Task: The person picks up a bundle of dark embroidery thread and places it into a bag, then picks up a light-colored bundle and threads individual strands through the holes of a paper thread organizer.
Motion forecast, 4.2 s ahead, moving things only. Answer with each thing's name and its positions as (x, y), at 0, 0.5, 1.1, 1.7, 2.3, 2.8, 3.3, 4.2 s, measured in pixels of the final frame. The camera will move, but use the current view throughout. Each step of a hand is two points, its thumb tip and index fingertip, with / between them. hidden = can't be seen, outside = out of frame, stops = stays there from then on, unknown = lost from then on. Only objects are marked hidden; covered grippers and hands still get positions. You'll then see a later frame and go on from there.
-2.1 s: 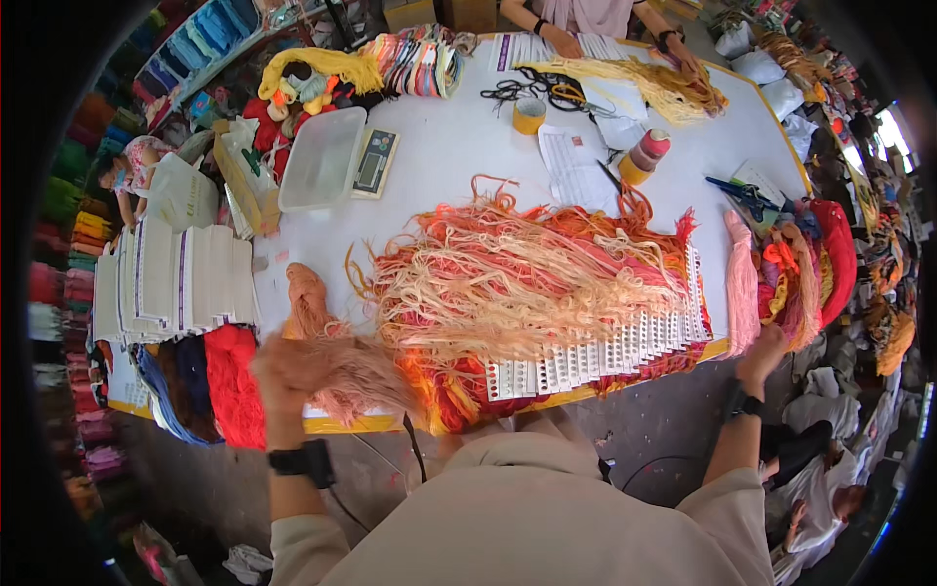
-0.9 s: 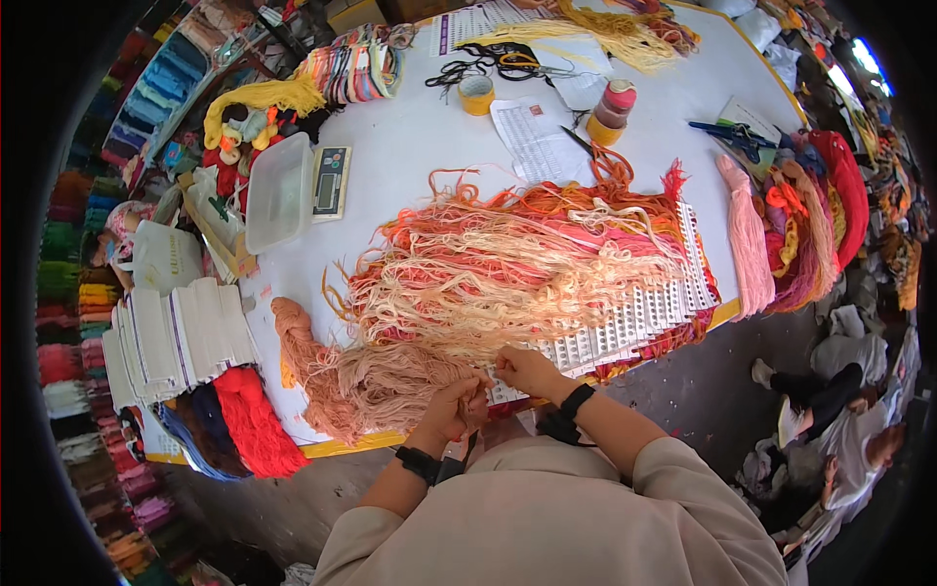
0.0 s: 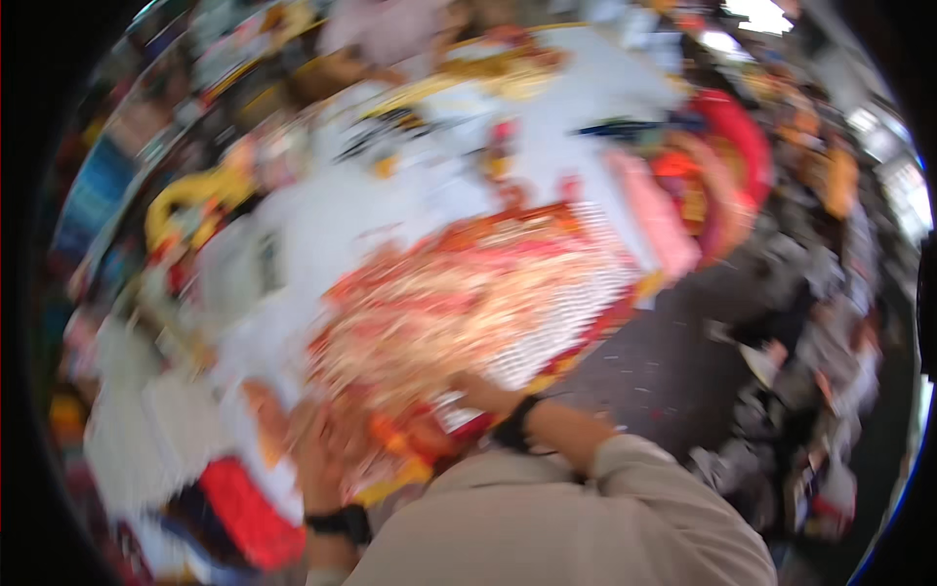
pinkish-beige embroidery thread bundle: (344, 428) (358, 442) (342, 450) (359, 401) hidden hidden hidden hidden
left hand: (316, 410)/(316, 411) (355, 400)/(373, 381) (363, 407)/(375, 396) (371, 394)/(375, 395) (343, 384)/(340, 377) (325, 390)/(317, 378) (307, 402)/(293, 387) (198, 497)/(196, 488)
right hand: (449, 407)/(445, 388) (385, 409)/(382, 406) (398, 401)/(396, 405) (393, 403)/(394, 402) (398, 403)/(390, 393) (392, 394)/(389, 389) (393, 400)/(391, 395) (418, 367)/(421, 366)

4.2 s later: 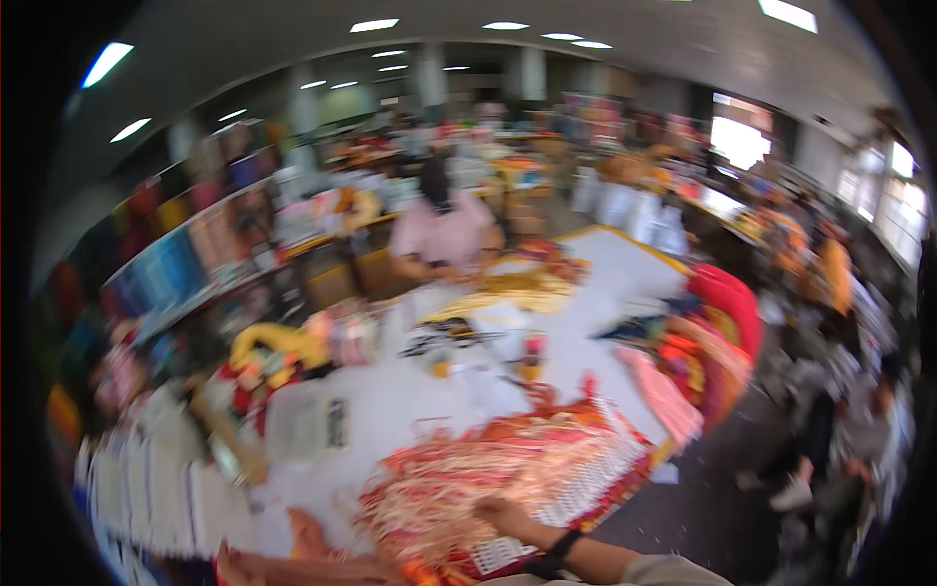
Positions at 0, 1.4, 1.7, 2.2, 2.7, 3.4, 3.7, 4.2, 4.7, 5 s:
pinkish-beige embroidery thread bundle: hidden (347, 581) outside outside outside (363, 581) (360, 578) (355, 550) hidden hidden
left hand: (237, 541)/(238, 535) (373, 553)/(382, 544) (417, 558)/(415, 542) (405, 554)/(409, 549) (403, 555)/(406, 551) (403, 556)/(405, 555) (388, 560)/(389, 556) (380, 545)/(377, 541) (348, 550)/(350, 548) (349, 545)/(352, 544)
right hand: (484, 510)/(486, 512) (445, 514)/(447, 513) (415, 551)/(415, 548) (418, 544)/(417, 540) (419, 556)/(416, 550) (416, 555)/(415, 551) (407, 534)/(407, 532) (447, 422)/(449, 419) (574, 396)/(567, 409) (543, 453)/(538, 450)

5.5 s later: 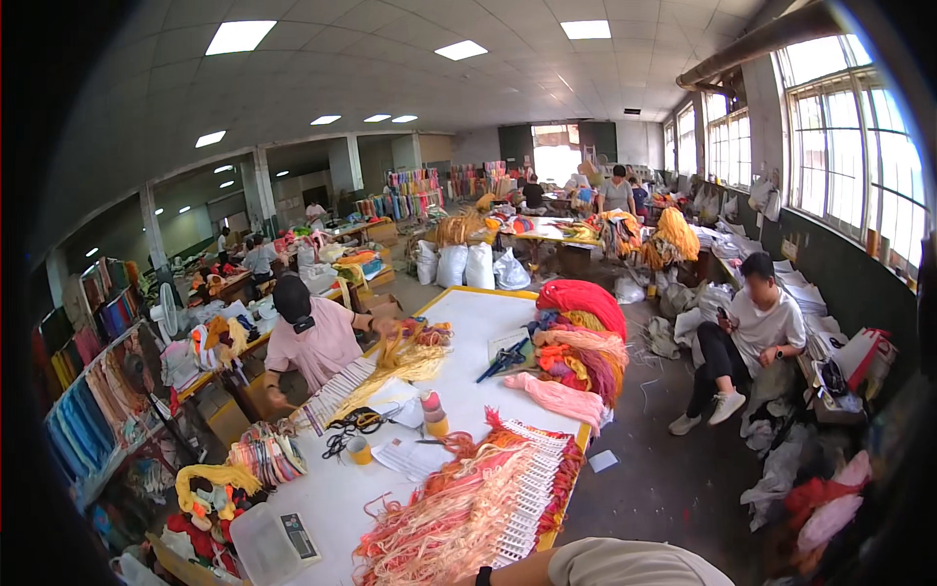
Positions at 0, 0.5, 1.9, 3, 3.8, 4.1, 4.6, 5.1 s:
left hand: outside outside (510, 573)/(506, 578) (445, 572)/(454, 570) outside outside outside outside
right hand: outside (428, 583)/(419, 583) (499, 566)/(498, 565) (495, 568)/(492, 563) (497, 565)/(491, 559) (498, 565)/(494, 559) (497, 567)/(493, 561) (494, 564)/(486, 556)

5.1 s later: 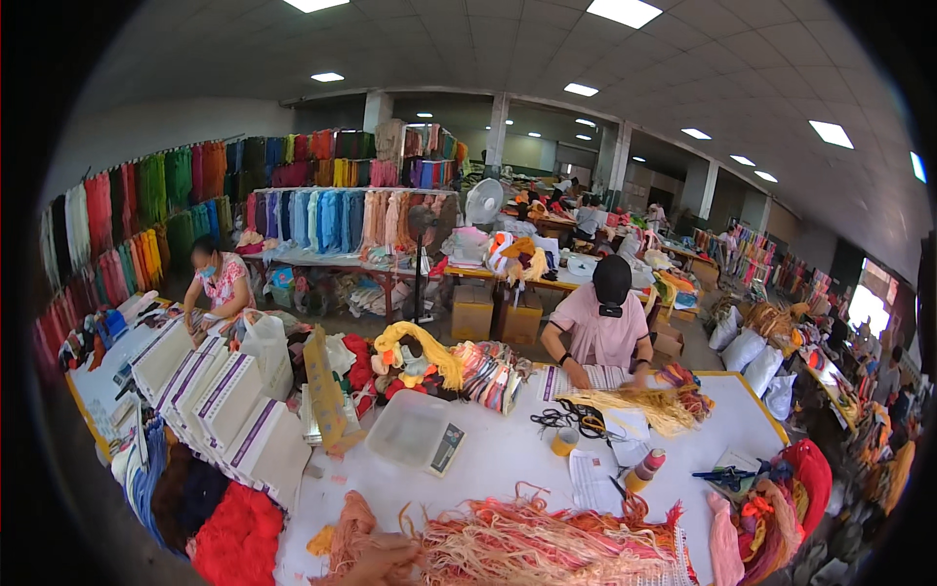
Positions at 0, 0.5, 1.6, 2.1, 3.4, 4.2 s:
pinkish-beige embroidery thread bundle: (384, 560) (426, 579) (443, 573) (458, 585) outside outside
left hand: (423, 558)/(428, 554) (501, 567)/(509, 558) (424, 533)/(430, 539) outside outside outside
right hand: outside (502, 569)/(499, 565) (617, 566)/(617, 570) outside outside outside

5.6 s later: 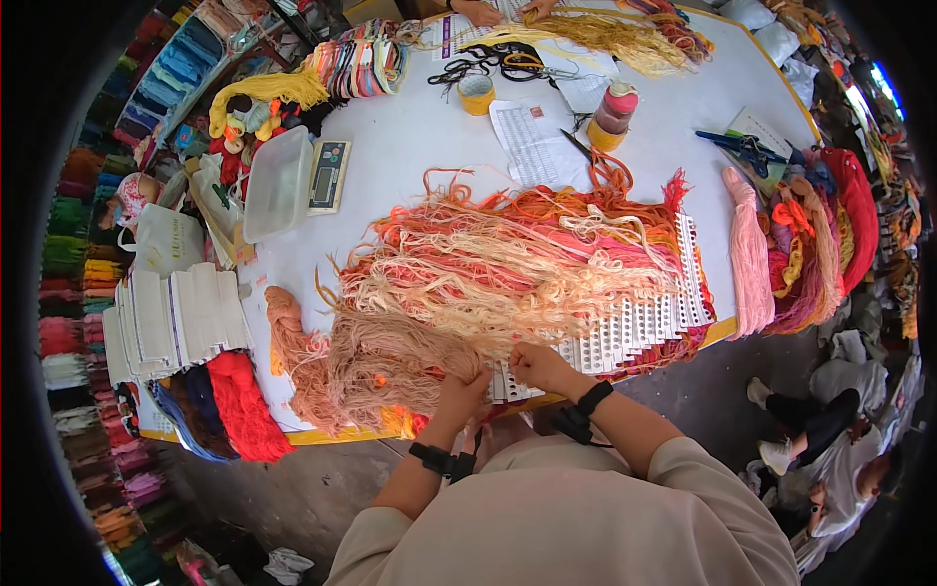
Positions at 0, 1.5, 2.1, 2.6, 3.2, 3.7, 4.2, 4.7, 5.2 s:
pinkish-beige embroidery thread bundle: (398, 366) (387, 366) (363, 385) (326, 421) (322, 422) (362, 388) (384, 371) (410, 366) (409, 363)
left hand: (489, 374)/(487, 373) (368, 368)/(368, 376) (391, 368)/(417, 334) (383, 407)/(396, 393) (365, 408)/(382, 403) (313, 368)/(317, 374) (482, 372)/(489, 378) (517, 374)/(516, 379) (500, 380)/(510, 374)
right hand: (516, 371)/(516, 368) (512, 385)/(513, 369) (472, 373)/(472, 356) (405, 413)/(403, 410) (396, 427)/(394, 426) (640, 349)/(635, 353) (581, 341)/(580, 338) (524, 368)/(524, 360) (527, 369)/(523, 360)

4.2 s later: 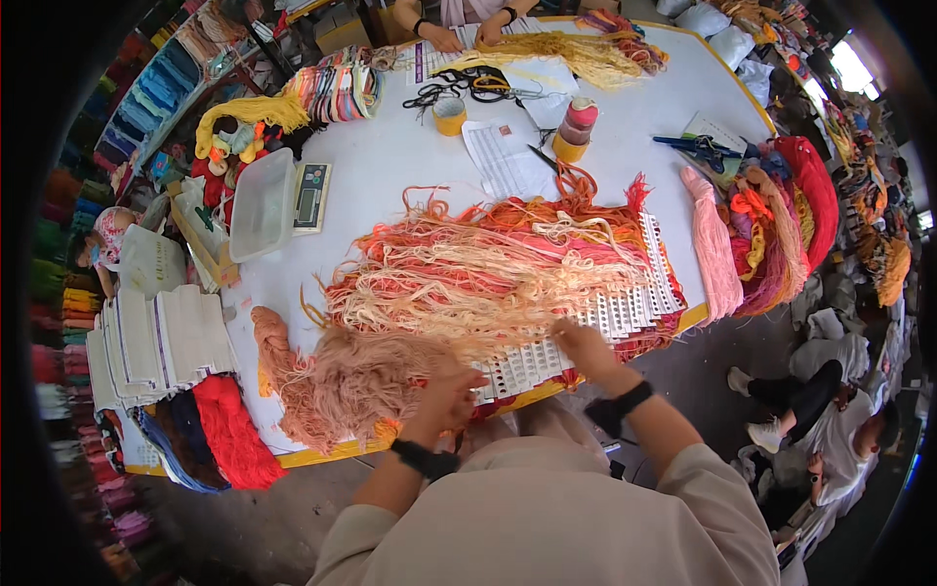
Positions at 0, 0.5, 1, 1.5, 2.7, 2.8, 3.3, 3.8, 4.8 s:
pinkish-beige embroidery thread bundle: (378, 378) (403, 372) (402, 367) (393, 368) (391, 374) (388, 378) (394, 373) stops
left hand: (474, 373)/(480, 378) (507, 373)/(506, 377) (492, 378)/(500, 372) (474, 384)/(474, 382) (469, 351)/(476, 332) (469, 349)/(476, 333) (470, 334)/(498, 324) (475, 330)/(504, 322) (334, 361)/(344, 359)
right hand: (565, 335)/(564, 333) (513, 367)/(512, 359) (515, 368)/(511, 359) (511, 377)/(511, 364) (477, 360)/(479, 354) (484, 356)/(484, 351) (498, 347)/(496, 347) (505, 344)/(503, 341) (692, 277)/(686, 272)

